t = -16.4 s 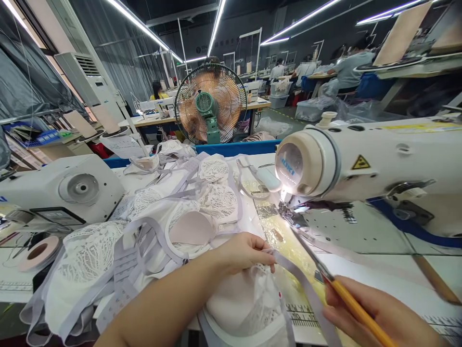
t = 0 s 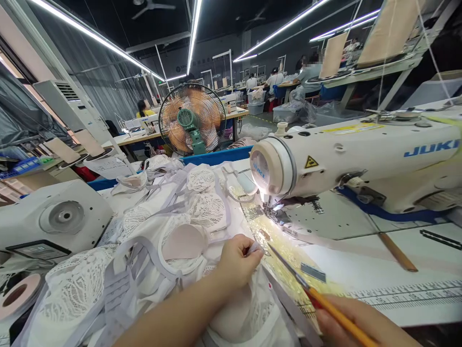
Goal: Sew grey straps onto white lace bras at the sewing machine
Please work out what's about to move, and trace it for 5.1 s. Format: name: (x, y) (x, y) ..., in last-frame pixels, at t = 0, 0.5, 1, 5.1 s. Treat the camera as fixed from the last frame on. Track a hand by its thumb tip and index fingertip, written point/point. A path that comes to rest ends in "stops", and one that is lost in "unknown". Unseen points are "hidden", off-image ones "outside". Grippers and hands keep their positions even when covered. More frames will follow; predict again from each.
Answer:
orange and red handled scissors: (315, 294) (255, 220) (256, 218) hidden
white lace bra with grey strap: (249, 310) (255, 319) (249, 314) (252, 303)
left hand: (259, 251)/(251, 255) (312, 337)/outside outside (275, 259)/(264, 258)
right hand: (303, 299)/(315, 326) (245, 215)/(245, 233) (250, 210)/(250, 230) unknown

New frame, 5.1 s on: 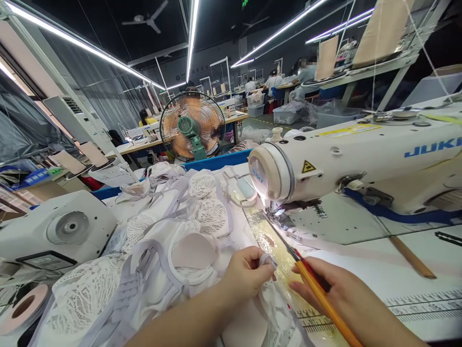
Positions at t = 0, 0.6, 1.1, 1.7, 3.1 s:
orange and red handled scissors: hidden (297, 260) (302, 261) (319, 258) (312, 265)
left hand: (282, 269)/(271, 268) (276, 276)/(269, 273) (275, 281)/(271, 277) (278, 280)/(278, 273) (286, 279)/(277, 276)

